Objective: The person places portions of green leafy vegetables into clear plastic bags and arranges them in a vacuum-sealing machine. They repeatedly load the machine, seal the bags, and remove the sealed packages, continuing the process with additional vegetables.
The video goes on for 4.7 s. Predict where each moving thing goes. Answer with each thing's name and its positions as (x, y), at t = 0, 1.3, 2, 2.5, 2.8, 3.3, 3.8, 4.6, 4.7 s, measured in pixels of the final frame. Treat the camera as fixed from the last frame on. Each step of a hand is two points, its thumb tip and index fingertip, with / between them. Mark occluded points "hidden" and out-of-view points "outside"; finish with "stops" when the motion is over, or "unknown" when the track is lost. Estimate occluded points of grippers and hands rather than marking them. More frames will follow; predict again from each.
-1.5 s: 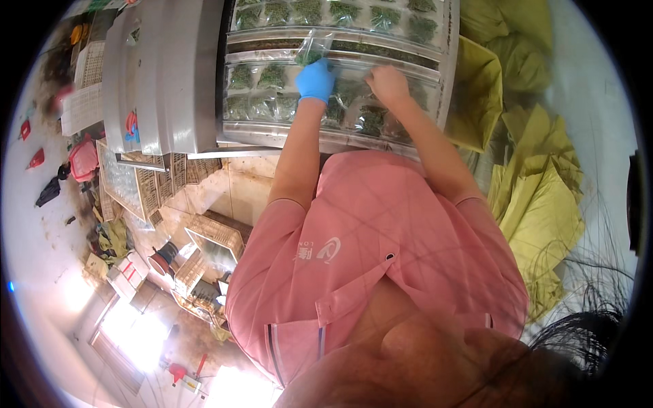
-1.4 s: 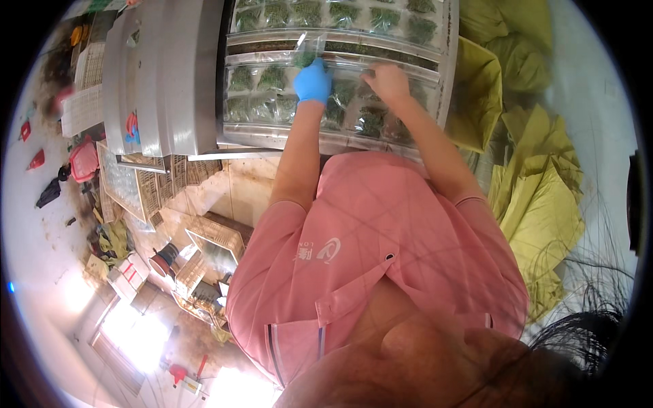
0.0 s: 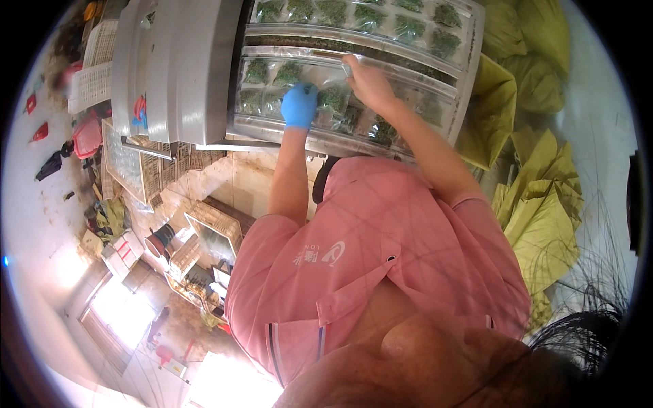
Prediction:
steel vacuum sealer lid: (173, 67) (173, 67) (180, 58) (319, 38) (351, 50) (332, 55) (332, 37) stops
small clear bag of greens: (324, 78) (284, 81) hidden hidden hidden hidden hidden hidden hidden
bunch of sealed vegetable packets: hidden hidden hidden (144, 130) (144, 130) (144, 130) (148, 96) (163, 80) (161, 82)
left hand: (313, 87)/(309, 88) (147, 174)/(137, 177) (134, 162)/(133, 162) (269, 169)/(269, 167) (306, 168)/(307, 166) (231, 133)/(224, 124) (187, 97)/(170, 88) (148, 72)/(140, 66) (154, 74)/(147, 65)
right hand: (349, 78)/(349, 70) (359, 116)/(359, 112) (167, 221)/(143, 212) (306, 179)/(312, 173) (339, 173)/(344, 168) (276, 178)/(273, 166) (182, 145)/(179, 143) (207, 82)/(207, 63) (208, 83)/(207, 64)

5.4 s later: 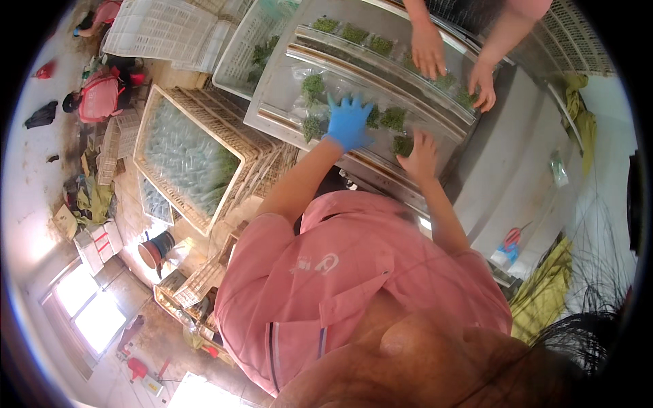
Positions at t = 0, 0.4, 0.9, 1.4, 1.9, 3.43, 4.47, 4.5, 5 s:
bunch of sealed vegetable packets: (357, 117) (349, 121) (290, 65) (262, 59) (262, 59) (262, 59) (262, 59) (262, 59) hidden
bunch of unsealed bags of greens: (202, 182) (202, 182) (202, 182) (202, 182) (202, 182) (251, 102) (393, 69) (395, 69) (386, 70)
left hand: (372, 138)/(374, 102) (353, 146)/(368, 120) (267, 91)/(248, 72) (237, 170)/(232, 162) (217, 207)/(193, 204) (234, 116)/(236, 105) (351, 65)/(344, 29) (349, 65)/(340, 32) (373, 128)/(370, 108)
right hand: (400, 156)/(411, 127) (387, 159)/(385, 123) (287, 95)/(284, 67) (248, 109)/(244, 100) (225, 174)/(205, 156) (282, 109)/(280, 105) (427, 125)/(449, 107) (427, 127)/(445, 110) (437, 115)/(444, 109)

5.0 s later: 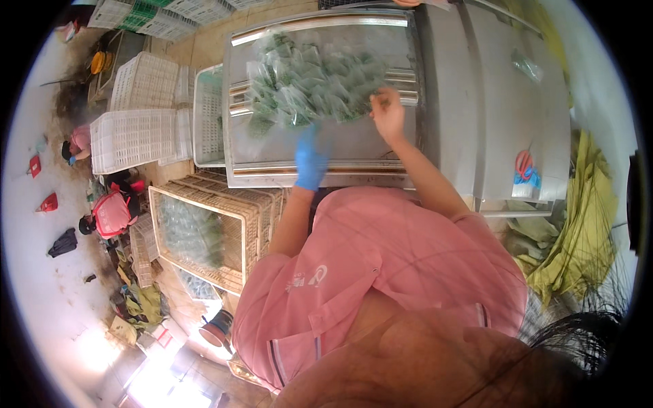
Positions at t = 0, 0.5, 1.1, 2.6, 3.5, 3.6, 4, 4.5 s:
small clear bag of greens: hidden (384, 108) (377, 149) (392, 151) (387, 156) (393, 157) (403, 147) (403, 147)
small clear bag of greens: hidden hidden hidden hidden hidden hidden (345, 141) (359, 137)
left hand: (326, 138)/(314, 124) (370, 115)/(364, 99) (367, 139)/(368, 141) (381, 159)/(380, 153) (386, 165)/(382, 156) (383, 168)/(378, 156) (336, 135)/(343, 137) (349, 147)/(345, 136)
right hand: (376, 96)/(379, 87) (397, 106)/(395, 102) (410, 142)/(406, 142) (407, 183)/(411, 183) (380, 148)/(385, 141) (365, 121)/(367, 115) (371, 130)/(365, 129) (375, 154)/(377, 151)

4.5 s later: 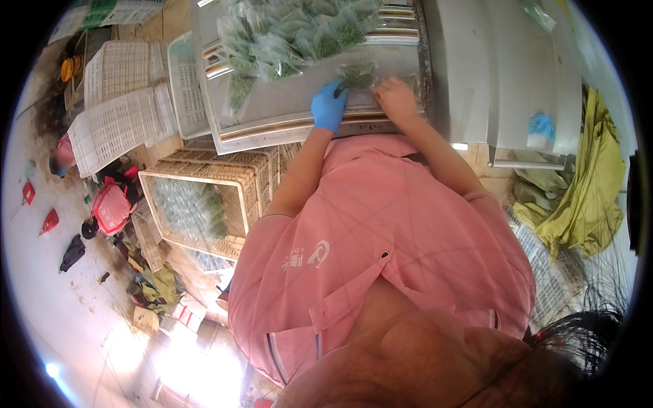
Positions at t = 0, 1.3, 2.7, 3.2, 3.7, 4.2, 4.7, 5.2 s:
small clear bag of greens: (358, 79) (356, 93) (356, 93) (356, 93) (356, 93) (356, 93) (356, 93) (351, 90)
small clear bag of greens: hidden (322, 59) (339, 74) (341, 81) (321, 81) (311, 87) (314, 94) (316, 93)
left hand: (347, 91)/(341, 80) (321, 88)/(314, 81) (347, 89)/(347, 77) (314, 105)/(303, 92) (310, 95)/(306, 81) (300, 99)/(295, 85) (303, 107)/(301, 92) (306, 106)/(304, 92)
right hand: (377, 97)/(379, 93) (344, 54)/(340, 51) (358, 80)/(355, 79) (361, 83)/(358, 81) (345, 96)/(342, 89) (346, 121)/(343, 107) (344, 121)/(344, 116) (352, 92)/(347, 76)

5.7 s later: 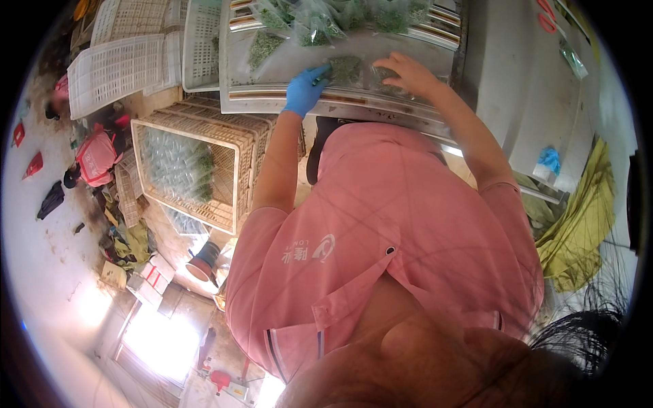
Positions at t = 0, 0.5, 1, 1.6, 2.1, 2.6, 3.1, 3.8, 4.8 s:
small clear bag of greens: hidden hidden hidden hidden (309, 54) (313, 55) (318, 71) (324, 70) (324, 70)
left hand: (326, 82)/(329, 67) (326, 81)/(327, 67) (327, 81)/(329, 67) (317, 67)/(312, 54) (298, 58)/(301, 54) (302, 66)/(296, 58) (304, 81)/(304, 69) (261, 83)/(247, 76) (253, 79)/(250, 73)
right hand: (387, 83)/(377, 65) (390, 83)/(377, 69) (366, 101)/(366, 94) (367, 103)/(370, 100) (333, 50)/(331, 51) (330, 72)/(332, 72) (337, 100)/(335, 95) (281, 67)/(282, 73) (274, 64)/(273, 68)

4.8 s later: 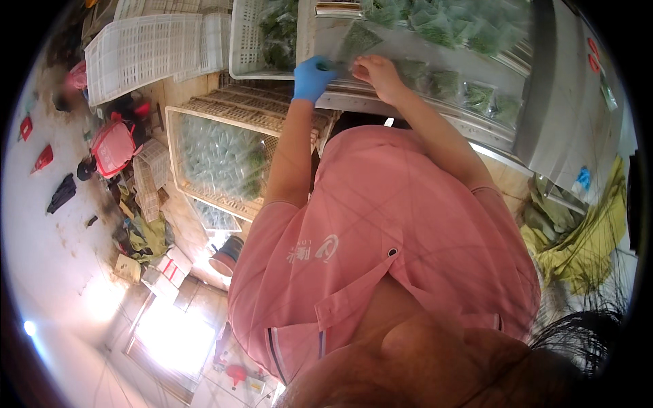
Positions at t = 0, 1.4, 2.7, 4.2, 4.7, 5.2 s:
small clear bag of greens: (357, 43) (372, 32) (373, 55) (361, 53) (365, 68) (363, 67)
left hand: (333, 70)/(329, 64) (333, 71)/(327, 67) (358, 62)/(356, 55) (345, 64)/(345, 57) (348, 71)/(347, 64) (353, 12)/(349, 8)
right hand: (360, 59)/(356, 62) (392, 42)/(385, 48) (395, 72)/(395, 70) (383, 75)/(383, 75) (386, 96)/(384, 86) (378, 100)/(379, 95)

